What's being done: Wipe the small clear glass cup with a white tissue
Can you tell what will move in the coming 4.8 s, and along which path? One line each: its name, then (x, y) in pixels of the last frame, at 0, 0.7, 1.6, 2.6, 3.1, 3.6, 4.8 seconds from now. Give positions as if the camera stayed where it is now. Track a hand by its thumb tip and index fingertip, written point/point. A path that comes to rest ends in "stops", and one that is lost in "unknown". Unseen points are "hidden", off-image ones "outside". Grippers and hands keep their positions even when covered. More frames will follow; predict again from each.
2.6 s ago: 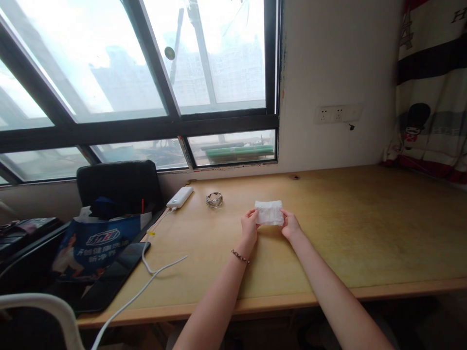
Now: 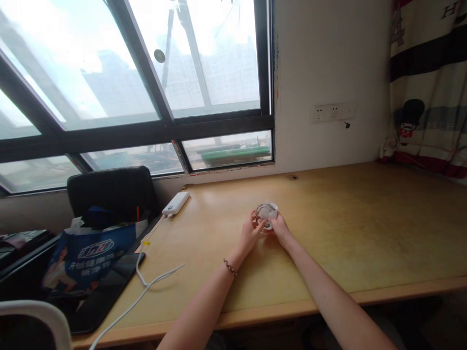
white tissue: (269, 215) (268, 218) (270, 225) (265, 227) (272, 221) (264, 228) (264, 230)
left hand: (265, 221)/(260, 210) (265, 222)/(258, 213) (269, 225)/(271, 217) (251, 213)/(264, 220) (266, 222)/(270, 217) (255, 216)/(263, 219) (253, 214)/(267, 219)
right hand: (267, 216)/(266, 210) (268, 219)/(265, 218) (270, 217)/(266, 225) (270, 216)/(267, 221) (274, 216)/(272, 218) (268, 221)/(267, 221) (268, 216)/(266, 225)

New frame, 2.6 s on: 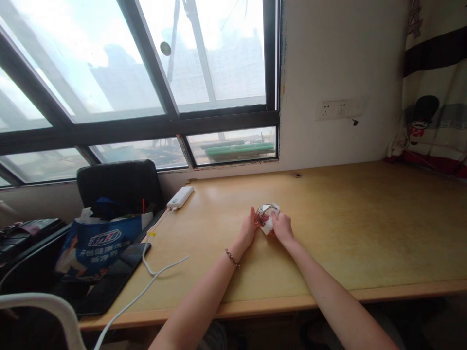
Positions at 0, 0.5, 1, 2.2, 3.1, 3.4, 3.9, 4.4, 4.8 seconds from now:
white tissue: (268, 223) (275, 217) (266, 223) (266, 225) (266, 222) (270, 223) (267, 230) (275, 214) (268, 216)
left hand: (254, 208)/(267, 215) (269, 218)/(272, 213) (258, 211)/(265, 215) (256, 209)/(270, 215) (254, 208)/(266, 217) (264, 213)/(271, 212) (257, 210)/(268, 218) (278, 226)/(279, 222) (269, 215)/(272, 215)

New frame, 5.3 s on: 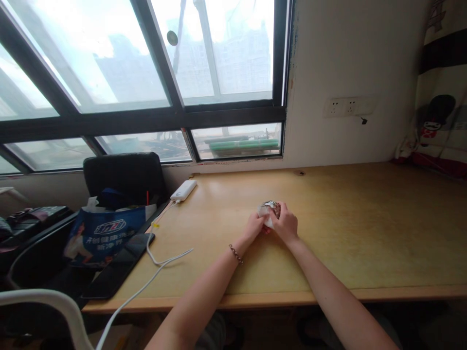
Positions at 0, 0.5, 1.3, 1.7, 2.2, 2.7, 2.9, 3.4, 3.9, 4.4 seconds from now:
white tissue: (266, 215) (254, 209) (271, 205) (268, 204) (265, 205) (263, 199) (267, 202) (266, 197) (265, 200) (270, 208)
left hand: (270, 213)/(271, 220) (253, 205)/(255, 212) (272, 217)/(275, 211) (271, 213)/(270, 214) (275, 214)/(274, 224) (268, 211)/(267, 211) (270, 212)/(273, 214) (268, 212)/(272, 201) (254, 208)/(259, 194) (266, 229)/(281, 214)
right hand: (271, 209)/(277, 206) (278, 203)/(273, 211) (284, 202)/(278, 209) (279, 206)/(275, 208) (279, 206)/(279, 206) (275, 206)/(276, 208) (275, 208)/(277, 211) (280, 204)/(278, 205) stops

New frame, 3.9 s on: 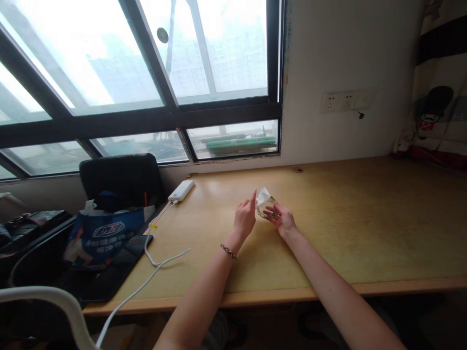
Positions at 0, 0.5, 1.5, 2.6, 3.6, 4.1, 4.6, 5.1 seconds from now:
small clear glass cup: (268, 207) (270, 209) (268, 207) (264, 202) (266, 204) (276, 198) (279, 202) (272, 209)
left hand: (251, 207)/(256, 192) (263, 227)/(278, 212) (266, 218)/(272, 219) (254, 201)/(259, 201) (254, 199)/(259, 198) (263, 209)/(268, 213) (266, 215)/(271, 205) (265, 214)/(271, 207)
right hand: (275, 203)/(274, 204) (275, 203)/(277, 207) (274, 203)/(276, 205) (261, 214)/(268, 193) (266, 215)/(268, 196) (272, 204)/(282, 190) (278, 201)/(279, 196) (261, 221)/(268, 204)

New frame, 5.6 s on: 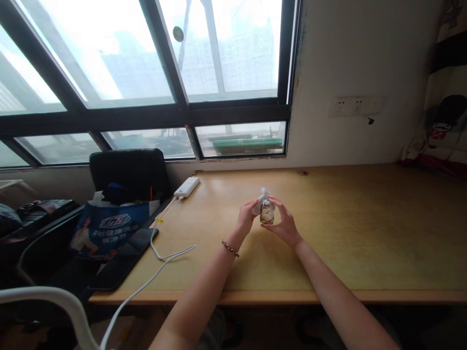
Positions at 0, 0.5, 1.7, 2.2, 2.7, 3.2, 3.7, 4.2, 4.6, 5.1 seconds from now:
white tissue: (261, 199) (266, 204) (276, 205) (287, 209) (281, 204) (270, 207) (287, 209) (279, 204) (269, 201) (280, 207)
small clear glass cup: (267, 211) (284, 205) (290, 209) (291, 207) (283, 213) (288, 208) (285, 209) (282, 214) (281, 212) (293, 207)
left hand: (259, 200)/(263, 201) (267, 204)/(271, 207) (277, 218)/(284, 211) (284, 224)/(292, 218) (279, 221)/(287, 213) (275, 215)/(278, 217) (285, 226)/(293, 217) (277, 219)/(284, 211) (270, 208)/(274, 206) (281, 221)/(288, 212)
right hand: (265, 225)/(271, 202) (296, 200)/(287, 197) (301, 202)/(290, 200) (300, 202)/(290, 201) (285, 206)/(280, 208) (301, 202)/(292, 200) (297, 203)/(290, 202) (286, 204)/(281, 206) (288, 205)/(282, 206) (304, 203)/(293, 200)

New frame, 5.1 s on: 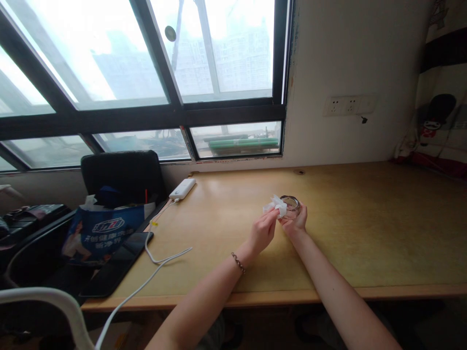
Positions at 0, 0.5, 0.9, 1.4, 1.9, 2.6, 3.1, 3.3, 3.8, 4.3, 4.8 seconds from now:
white tissue: (276, 207) (294, 217) (279, 204) (270, 220) (269, 210) (264, 204) (267, 205) (268, 206) (268, 210) (269, 214) (279, 217)
small clear glass cup: (289, 207) (280, 209) (280, 214) (280, 208) (270, 208) (304, 184) (330, 185) stops
left hand: (277, 221)/(283, 213) (285, 235)/(296, 229) (276, 219)/(283, 209) (273, 214)/(277, 215) (266, 208)/(269, 208) (261, 207)/(263, 205) (261, 205)/(263, 204) (262, 206)/(264, 204) (264, 206)/(266, 205) (266, 208)/(267, 208) (271, 212)/(272, 207)
right hand: (299, 203)/(289, 200) (281, 211)/(278, 212) (279, 206)/(273, 207) (274, 209)/(288, 194) (266, 215)/(275, 197) (304, 193)/(302, 190) (328, 192)/(329, 188) (328, 192)/(328, 188) (327, 193)/(327, 190) (324, 193)/(327, 184) (282, 211)/(280, 211)

